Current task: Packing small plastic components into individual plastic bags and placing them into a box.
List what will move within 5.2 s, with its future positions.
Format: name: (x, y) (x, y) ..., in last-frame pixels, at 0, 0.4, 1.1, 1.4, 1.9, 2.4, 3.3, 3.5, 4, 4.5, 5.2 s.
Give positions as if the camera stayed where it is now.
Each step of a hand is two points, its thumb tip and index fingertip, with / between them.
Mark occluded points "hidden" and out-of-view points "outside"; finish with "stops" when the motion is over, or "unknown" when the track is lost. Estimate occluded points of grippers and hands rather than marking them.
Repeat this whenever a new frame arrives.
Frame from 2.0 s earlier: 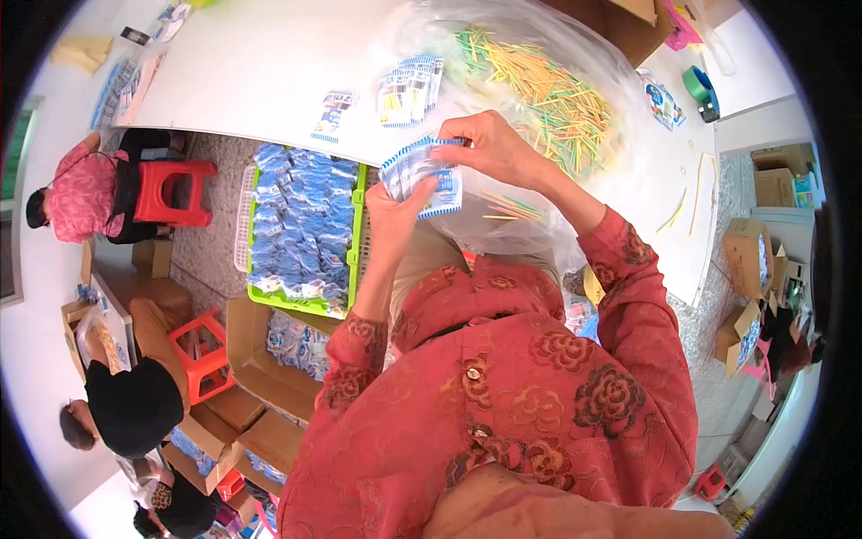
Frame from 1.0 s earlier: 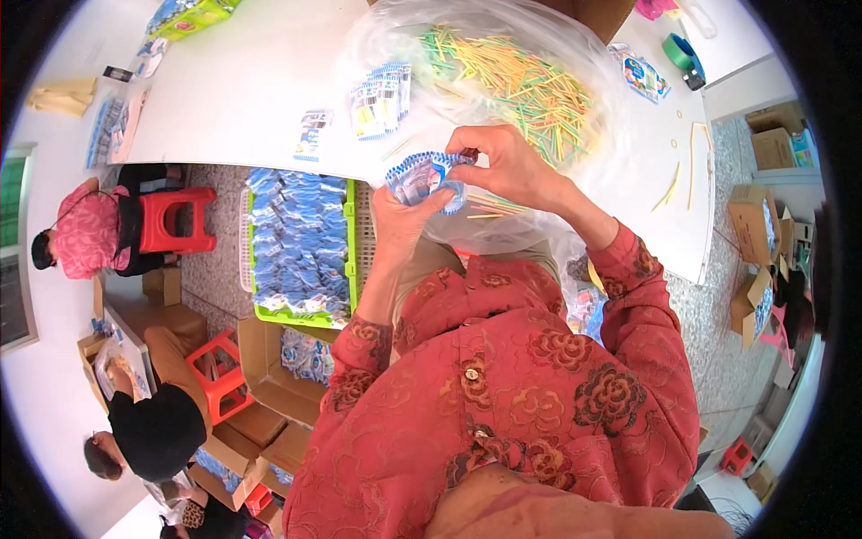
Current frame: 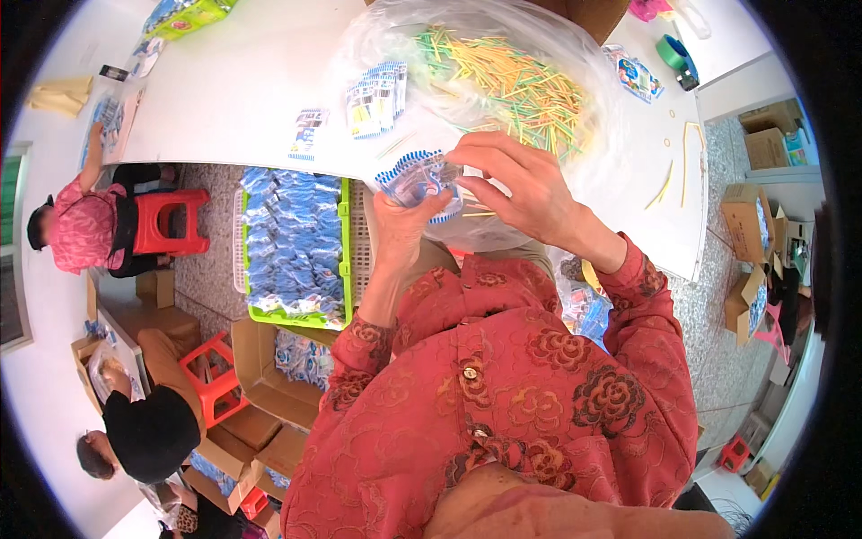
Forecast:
stack of empty blue-and-white plastic bags: (407, 183) (408, 182) (418, 192) (418, 195) (415, 196) (422, 205) (421, 184) (420, 182) (414, 155) (405, 163) (401, 166)
blue-and-white plastic bag: (430, 185) (434, 183) (439, 192) (438, 195) (437, 196) (439, 205) (437, 181) (435, 180) (436, 151) (429, 159) (425, 163)
left hand: (447, 196)/(430, 166) (450, 194)/(433, 167) (455, 199)/(442, 175) (454, 205)/(443, 180) (455, 205)/(441, 178) (452, 214)/(445, 194) (454, 191)/(448, 173) (457, 189)/(451, 170) (446, 163)/(433, 140) (439, 170)/(417, 137) (433, 178)/(415, 142)
right hand: (469, 179)/(455, 158) (471, 177)/(460, 157) (469, 182)/(460, 164) (469, 178)/(464, 162) (472, 181)/(473, 169) (466, 207)/(472, 198) (457, 189)/(452, 177) (458, 182)/(451, 172) (502, 62)/(497, 61) (493, 60)/(495, 59) (473, 65)/(472, 64)

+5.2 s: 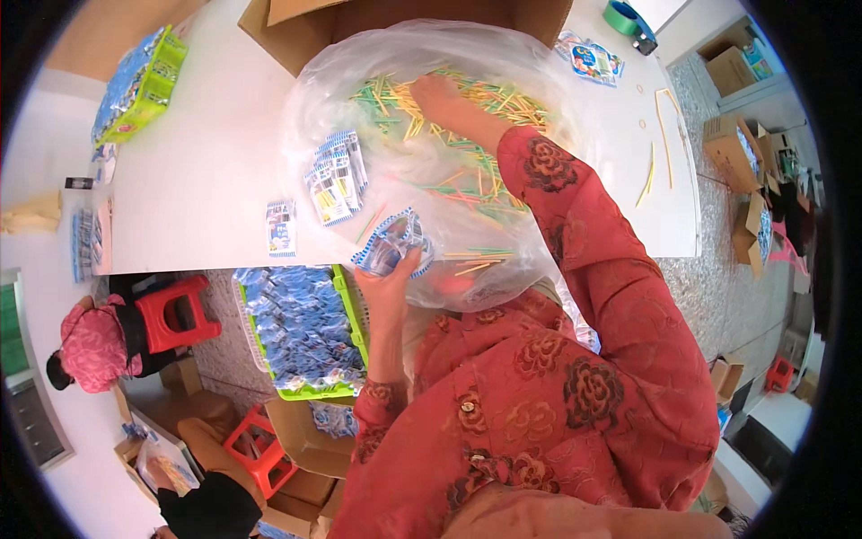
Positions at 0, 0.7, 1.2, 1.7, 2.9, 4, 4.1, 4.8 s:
stack of empty blue-and-white plastic bags: (381, 249) (397, 249) (404, 249) (422, 244) (435, 244) (444, 243) (440, 240) (423, 246)
blue-and-white plastic bag: (404, 240) (422, 243) (430, 241) (445, 236) (455, 232) (464, 234) (461, 230) (447, 237)
bunch of yellow plastic sticks: hidden (482, 70) (492, 144) (494, 141) (507, 181) (495, 197) (495, 200) (457, 208)
left hand: (416, 253)/(388, 220) (432, 251)/(409, 224) (440, 253)/(416, 224) (453, 246)/(442, 228) (462, 242)/(453, 241) (468, 242)/(459, 245) (468, 241)/(460, 237) (456, 243)/(445, 225)
right hand: (425, 100)/(424, 98) (471, 84)/(468, 84) (484, 149)/(488, 146) (484, 148)/(484, 143) (494, 187)/(495, 184) (487, 219)/(486, 204) (484, 223)/(482, 208) (467, 106)/(465, 100)

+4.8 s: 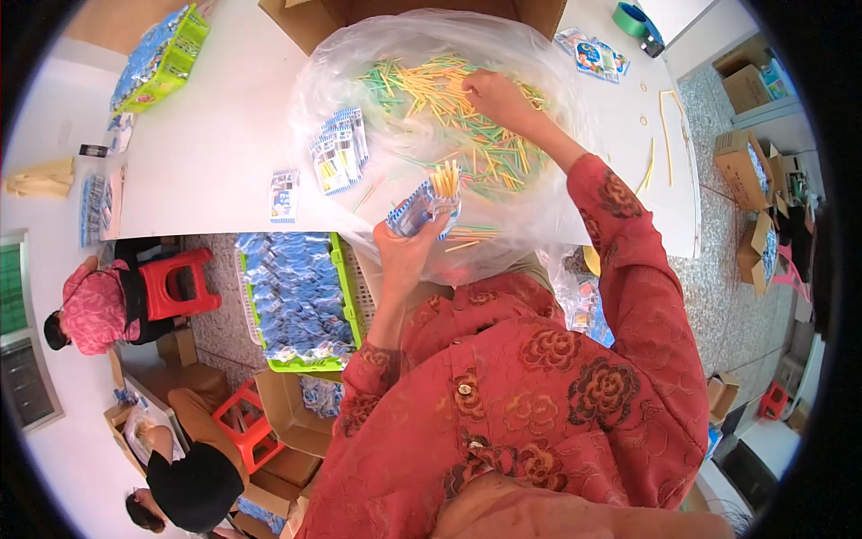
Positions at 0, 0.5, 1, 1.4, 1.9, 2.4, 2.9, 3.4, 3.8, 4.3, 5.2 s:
stack of empty blue-and-white plastic bags: (411, 214) (385, 220) (395, 208) (415, 210) (453, 203) (453, 206) (442, 205) (415, 206) (368, 240) (333, 253) (341, 248)
blue-and-white plastic bag: (435, 208) (408, 214) (421, 209) (444, 214) (486, 207) (483, 206) (481, 206) (498, 164) (426, 150) (334, 158) (339, 165)
bunch of yellow plastic sticks: (446, 181) (407, 194) (415, 181) (434, 182) (488, 170) (486, 184) (484, 176) (493, 165) (428, 157) hidden hidden
small pinch of yellow plastic sticks: hidden hidden hidden (477, 87) (551, 143) (508, 179) hidden hidden hidden hidden hidden
left hand: (443, 214)/(433, 196) (420, 220)/(395, 193) (421, 217)/(397, 189) (446, 214)/(419, 185) (484, 211)/(476, 194) (483, 215)/(477, 196) (478, 215)/(470, 190) (437, 213)/(423, 190) (383, 240)/(368, 224) (347, 253)/(336, 243) (359, 249)/(346, 237)
right hand: (467, 92)/(466, 86) (428, 99)/(429, 95) (435, 91)/(437, 90) (467, 89)/(473, 94) (553, 144)/(549, 133) (511, 189)/(503, 182) (515, 158)/(501, 140) (512, 140)/(506, 134) (444, 132)/(441, 127) (340, 140)/(340, 137) (348, 129)/(345, 122)

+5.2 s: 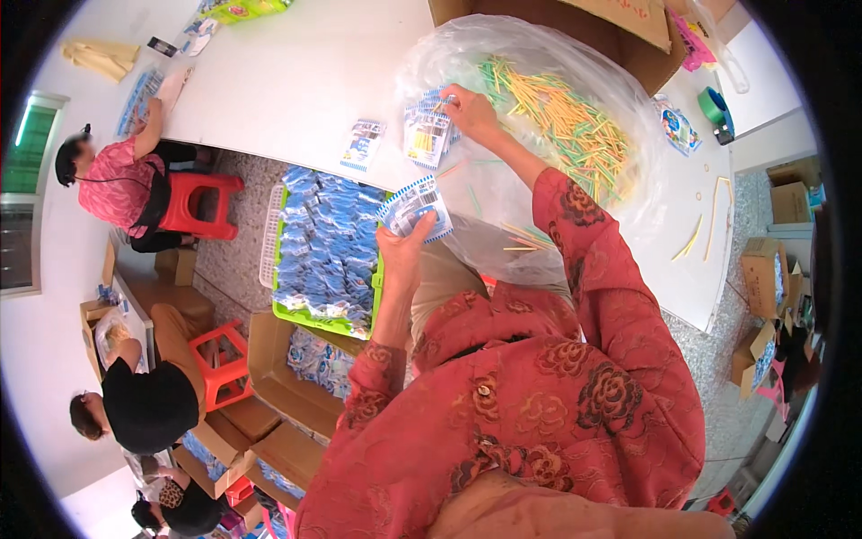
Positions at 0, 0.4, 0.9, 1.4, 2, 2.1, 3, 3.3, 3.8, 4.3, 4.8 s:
stack of empty blue-and-white plastic bags: (414, 209) (414, 205) (412, 174) (411, 174) (413, 174) (412, 175) (442, 187) (441, 192) (455, 204) (483, 213) (471, 197)
blue-and-white plastic bag: hidden hidden hidden hidden hidden hidden (458, 182) (466, 187) (477, 209) (503, 216) (490, 195)
left hand: (431, 216)/(421, 201) (431, 212)/(424, 199) (425, 176)/(420, 166) (424, 178)/(418, 165) (424, 178)/(418, 166) (424, 179)/(418, 166) (461, 193)/(456, 178) (471, 202)/(464, 183) (483, 215)/(477, 197) (510, 227)/(506, 209) (501, 206)/(495, 192)
right hand: (445, 107)/(444, 100) (440, 106)/(438, 106) (442, 103)/(443, 106) (445, 104)/(437, 110) (439, 106)/(431, 112) (434, 111)/(426, 114) (470, 173)/(480, 170) (492, 185)/(490, 165) (508, 218)/(506, 207) (524, 218)/(523, 204) (522, 189)/(518, 181)

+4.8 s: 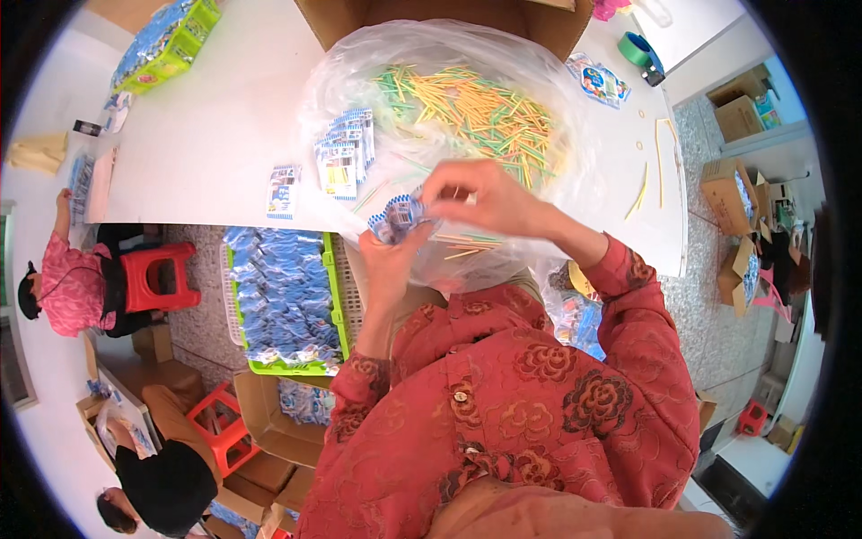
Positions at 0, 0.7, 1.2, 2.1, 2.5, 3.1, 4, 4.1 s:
stack of empty blue-and-white plastic bags: (392, 222) (383, 215) (381, 220) (422, 198) (443, 194) (443, 183) stops
blue-and-white plastic bag: (409, 217) (410, 208) (410, 212) (453, 194) (471, 190) (474, 181) stops
bunch of yellow plastic sticks: hidden hidden (457, 98) (510, 122) (520, 147) (521, 118) (515, 142) (518, 143)
left hand: (425, 223)/(415, 210) (416, 217)/(402, 197) (419, 223)/(393, 192) (454, 208)/(444, 194) (473, 206)/(464, 191) (475, 196)/(466, 181) (478, 193)/(470, 177) (477, 192)/(470, 174)
right hand: (438, 203)/(433, 196) (466, 104)/(469, 98) (461, 105)/(461, 96) (500, 120)/(497, 122) (510, 149)/(507, 150) (514, 116)/(508, 115) (504, 148)/(505, 147) (503, 154)/(505, 151)

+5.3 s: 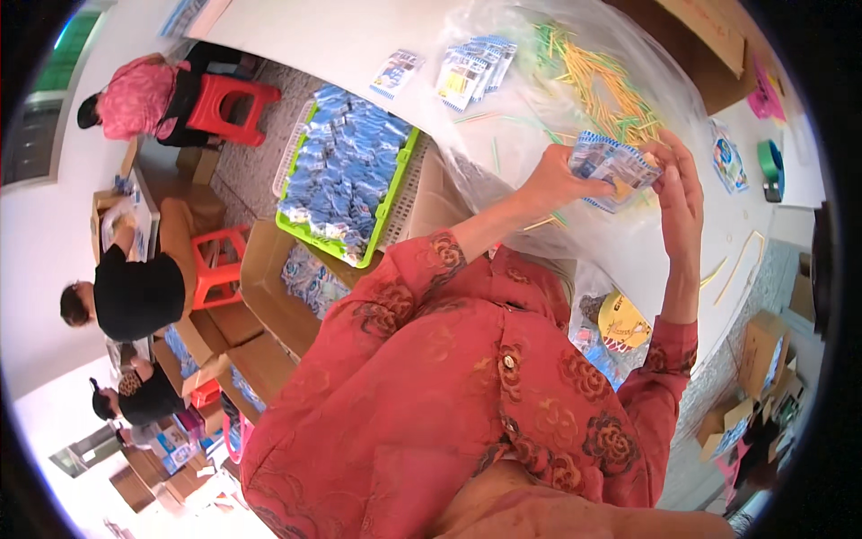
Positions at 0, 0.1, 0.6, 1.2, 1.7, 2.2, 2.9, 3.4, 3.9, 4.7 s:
stack of empty blue-and-white plastic bags: (598, 163) (603, 166) (575, 169) (539, 167) (514, 155) (528, 155) (564, 164) (576, 170) (582, 175) (597, 178)
blue-and-white plastic bag: (625, 177) (631, 180) (605, 186) (569, 175) (548, 165) (562, 164) (592, 181) (602, 191) (608, 201) (628, 206)
bunch of yellow plastic sticks: (622, 186) (627, 192) (603, 195) (564, 184) (544, 175) (559, 175) (589, 190) (599, 201) (604, 210) (625, 217)
green plastic stick: hidden hidden hidden hidden hidden hidden (658, 154) (652, 182) (649, 183) hidden
left hand: (610, 191)/(611, 169) (613, 197)/(615, 176) (594, 198)/(596, 178) (559, 190)/(559, 169) (538, 176)/(535, 155) (552, 178)/(550, 161) (582, 194)/(584, 172) (594, 202)/(598, 179) (601, 211)/(605, 188) (615, 214)/(620, 181)
right hand: (662, 169)/(655, 137) (662, 180)/(653, 157) (633, 191)/(628, 182) (614, 165)/(608, 156) (627, 126)/(624, 122) (639, 119)/(639, 109) (672, 160)/(671, 147) (661, 190)/(664, 181) (653, 189)/(652, 185) (657, 205)/(655, 194)

